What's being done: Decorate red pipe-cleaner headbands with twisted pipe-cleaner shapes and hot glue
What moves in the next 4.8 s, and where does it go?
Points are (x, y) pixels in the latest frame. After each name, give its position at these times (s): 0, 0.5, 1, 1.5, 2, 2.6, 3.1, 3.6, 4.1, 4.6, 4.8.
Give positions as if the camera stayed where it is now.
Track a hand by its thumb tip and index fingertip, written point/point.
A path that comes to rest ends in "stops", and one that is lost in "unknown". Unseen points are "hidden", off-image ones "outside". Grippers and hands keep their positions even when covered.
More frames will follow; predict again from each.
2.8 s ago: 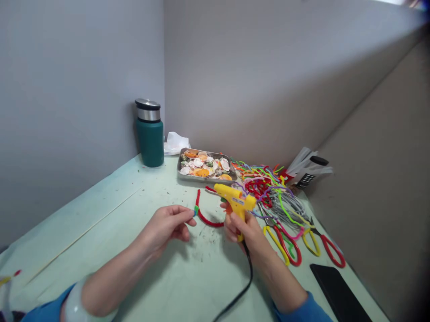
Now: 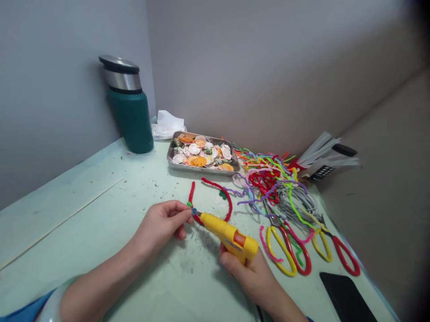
yellow hot glue gun: (230, 236) (209, 244) (178, 249) stops
red pipe-cleaner headband: (200, 223) (200, 223) (202, 221) (207, 215) (207, 219) (208, 220) (207, 220) (207, 221) (212, 220) (212, 218) (216, 216)
small blue pipe-cleaner coil: (194, 211) (174, 186) (149, 174) (199, 213) (202, 215) (203, 215) (203, 217) (204, 217) (205, 217) (206, 215) (212, 214)
bright green pipe cleaner: (189, 205) (189, 205) (189, 205) (191, 198) (190, 197) (190, 197) (189, 198) (188, 201) (189, 197) (191, 195) (193, 200)
left hand: (196, 211)/(193, 216) (172, 189)/(173, 191) (147, 180)/(149, 178) (191, 221)/(198, 217) (188, 228)/(199, 220) (190, 225)/(200, 220) (192, 222)/(205, 209) (193, 223)/(207, 216) (207, 220)/(201, 223) (205, 218)/(197, 219) (188, 200)/(184, 206)
right hand: (220, 254)/(223, 258) (206, 259)/(209, 250) (187, 224)/(191, 215) (210, 219)/(207, 222) (210, 222)/(205, 225) (210, 223)/(206, 227) (210, 223)/(205, 226) (211, 226)/(206, 228) (215, 227)/(210, 226) (215, 224)/(210, 224) (222, 218)/(216, 220)

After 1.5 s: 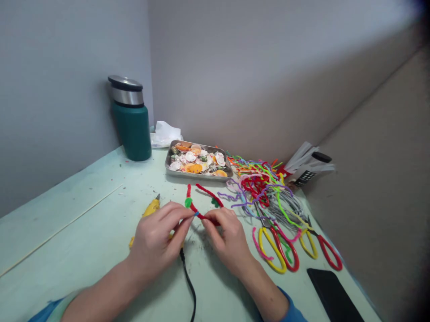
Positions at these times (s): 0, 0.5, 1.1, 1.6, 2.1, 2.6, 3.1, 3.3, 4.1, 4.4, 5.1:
red pipe-cleaner headband: (203, 217) (204, 220) (205, 220) (204, 220) (204, 221) (208, 220) (208, 218) (212, 217) (209, 222) (210, 221) (205, 224)
small blue pipe-cleaner coil: (196, 214) (199, 216) (200, 215) (199, 217) (201, 217) (202, 217) (203, 215) (208, 215) (204, 220) (206, 219) (200, 222)
bright green pipe cleaner: (188, 202) (188, 201) (188, 201) (187, 202) (186, 204) (187, 201) (188, 199) (191, 203) (185, 210) (186, 208) (181, 207)
left hand: (189, 221)/(196, 217) (187, 227)/(197, 220) (188, 225)/(198, 219) (190, 222)/(201, 210) (191, 223)/(204, 216) (204, 219)/(198, 223) (202, 217)/(194, 220) (186, 202)/(182, 208) (191, 212)/(191, 212) (192, 211)/(186, 207) (186, 211)/(186, 204)
right hand: (206, 220)/(203, 223) (206, 222)/(202, 225) (206, 222)/(202, 226) (206, 223)/(202, 226) (207, 225)/(202, 227) (211, 225)/(207, 225) (211, 224)/(206, 223) (217, 218)/(212, 220) (213, 221)/(207, 224) (213, 220)/(208, 223) (210, 225)/(204, 226)

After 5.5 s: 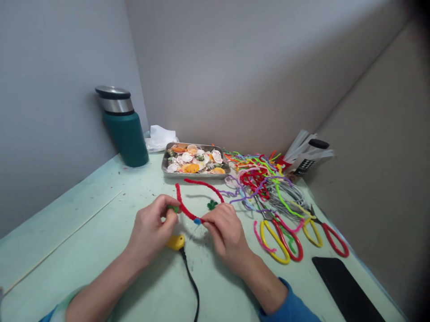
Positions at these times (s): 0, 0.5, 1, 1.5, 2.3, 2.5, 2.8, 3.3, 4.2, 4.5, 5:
red pipe-cleaner headband: (202, 221) (202, 219) (215, 225) stops
bright green pipe cleaner: (177, 209) (178, 206) (202, 218) (218, 217) (211, 218) (211, 218) (213, 218) (222, 214) (234, 194) (214, 213) (213, 212)
left hand: (175, 212)/(180, 208) (179, 204)/(177, 202) (199, 220)/(201, 218) (222, 218)/(215, 211) (208, 206)/(208, 212) (206, 206)/(206, 199) (206, 210)/(207, 209) (212, 216)/(209, 221) (192, 197)/(191, 193) (209, 207)/(214, 207) (200, 200)/(203, 198)
right hand: (207, 223)/(202, 225) (208, 221)/(203, 222) (209, 223)/(208, 221) (223, 217)/(223, 222) (217, 222)/(217, 227) (220, 218)/(221, 223) (224, 215)/(225, 220) (236, 207)/(235, 212) (251, 201)/(251, 205) (229, 214)/(230, 220) (226, 212)/(229, 220)

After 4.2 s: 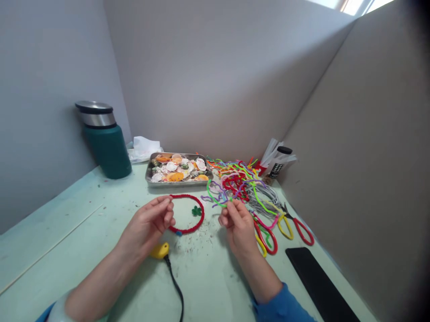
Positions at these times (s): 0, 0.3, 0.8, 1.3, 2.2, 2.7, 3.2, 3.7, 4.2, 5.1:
bright green pipe cleaner: (214, 199) (196, 218) (194, 216) (195, 219) (201, 217) (199, 217) (195, 226) (199, 226) (198, 243) (193, 215)
left hand: (174, 204)/(174, 201) (190, 212)/(196, 212) (182, 207)/(185, 204) (181, 203)/(182, 205) (187, 211)/(190, 202) (188, 212)/(189, 210) (182, 204)/(187, 208) (188, 211)/(190, 213) (200, 226)/(201, 221) (189, 211)/(188, 210)
right hand: (227, 203)/(228, 207) (209, 217)/(210, 222) (207, 215)/(210, 223) (208, 216)/(210, 222) (217, 208)/(218, 212) (219, 207)/(220, 211) (213, 211)/(215, 216) (216, 208)/(216, 212) (199, 221)/(200, 230) (198, 221)/(203, 227)

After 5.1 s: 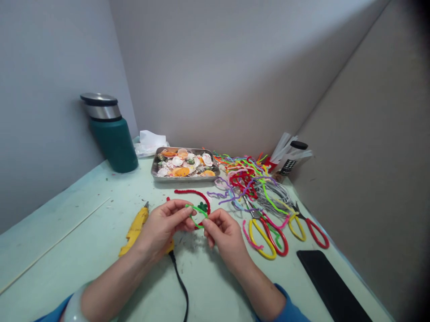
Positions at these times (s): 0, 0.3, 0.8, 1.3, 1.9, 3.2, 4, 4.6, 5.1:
bright green pipe cleaner: (199, 212) (200, 212) (198, 223) (199, 224) (204, 211) (211, 220) (206, 209) (202, 205) (207, 209)
red and yellow scissors: (305, 224) (305, 224) (305, 224) (305, 224) (305, 224) (305, 224) (340, 222) (232, 269) (225, 245)
left hand: (195, 208)/(193, 206) (199, 213)/(200, 206) (198, 216)/(202, 209) (200, 217)/(203, 212) (198, 212)/(196, 201) (204, 229)/(197, 239) (201, 217)/(197, 222) (193, 218)/(194, 220) (195, 225)/(198, 222)
right hand: (204, 218)/(209, 225) (203, 221)/(210, 229) (198, 230)/(206, 236) (199, 230)/(206, 235) (203, 222)/(206, 228) (271, 207)/(269, 212) (336, 222)/(342, 216) (234, 262)/(210, 243) (222, 230)/(203, 227)

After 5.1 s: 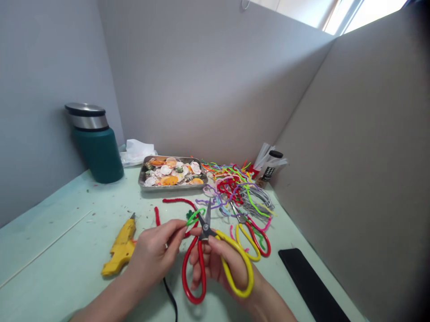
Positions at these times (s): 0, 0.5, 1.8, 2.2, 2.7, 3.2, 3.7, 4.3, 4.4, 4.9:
bright green pipe cleaner: (196, 216) (199, 221) (195, 218) (194, 217) (201, 226) (173, 197) (200, 222) (204, 222) stops
red and yellow scissors: (212, 249) (217, 242) (286, 220) (279, 223) (280, 227) stops
left hand: (184, 233)/(187, 229) (185, 239)/(193, 232) (190, 228)/(187, 231) (189, 225)/(186, 228) (194, 233)/(193, 241) (170, 210)/(168, 214) (193, 231)/(193, 238) (194, 232)/(193, 249) (196, 233)/(193, 250) (195, 229)/(195, 232)
right hand: (210, 235)/(192, 234) (222, 219)/(199, 235) (288, 221)/(290, 217) (277, 219)/(282, 222) (198, 228)/(196, 239) (190, 200)/(189, 202) (197, 220)/(197, 224) (197, 223)/(198, 231) stops

